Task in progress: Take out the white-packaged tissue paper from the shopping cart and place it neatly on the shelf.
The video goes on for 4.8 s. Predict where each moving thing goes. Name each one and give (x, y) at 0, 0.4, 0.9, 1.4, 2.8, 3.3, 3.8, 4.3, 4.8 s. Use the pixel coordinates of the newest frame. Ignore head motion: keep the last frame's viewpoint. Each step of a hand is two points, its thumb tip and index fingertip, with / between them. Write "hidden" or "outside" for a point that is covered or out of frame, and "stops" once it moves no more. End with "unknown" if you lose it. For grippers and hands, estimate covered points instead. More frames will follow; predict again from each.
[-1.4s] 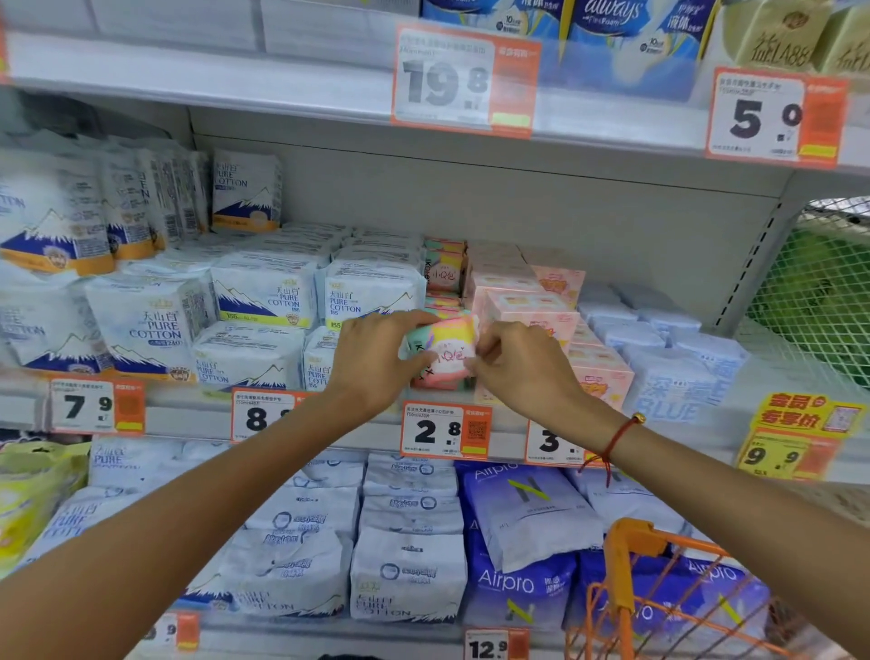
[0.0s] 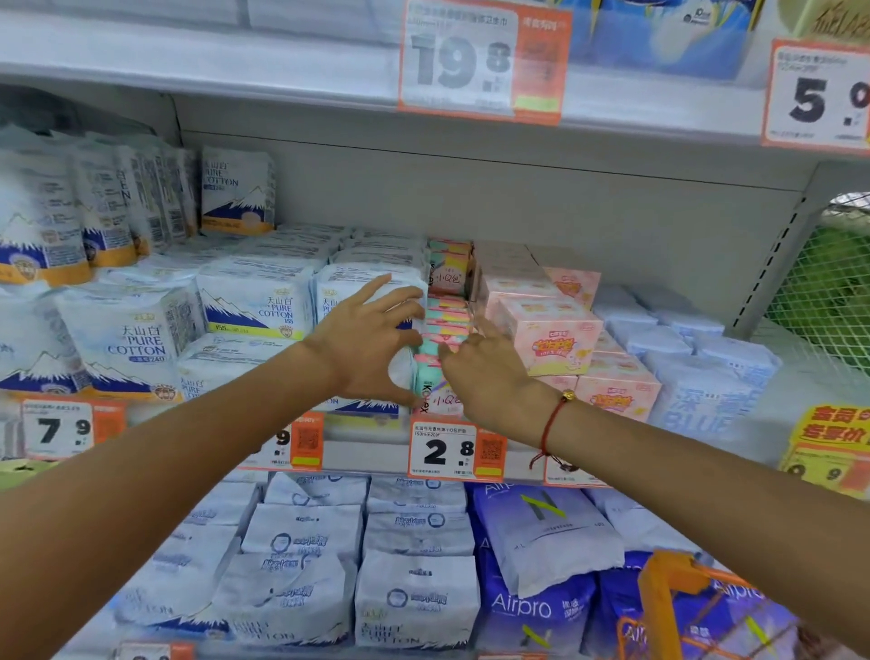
pale blue pack marked BLUE: (699, 404) (699, 404) (699, 404) (699, 404) (699, 404) (704, 398) (689, 395) (680, 397) (676, 396)
pale blue pack marked BLUE: (741, 367) (741, 367) (741, 367) (741, 367) (741, 367) (741, 367) (741, 367) (709, 361) (700, 354)
left hand: (433, 402)/(427, 337) (448, 380)/(438, 335) (450, 378)/(430, 357) (437, 381)/(424, 345) (532, 337)/(529, 268) (694, 405)/(698, 353) (709, 408)/(681, 342) (699, 403)/(662, 338) (695, 409)/(655, 349)
right hand: (464, 379)/(451, 352) (460, 393)/(450, 361) (480, 374)/(476, 373) (475, 373)/(466, 368) (600, 356)/(608, 288) (724, 412)/(716, 360) (773, 350)/(762, 301) (714, 375)/(690, 329) (715, 370)/(688, 320)

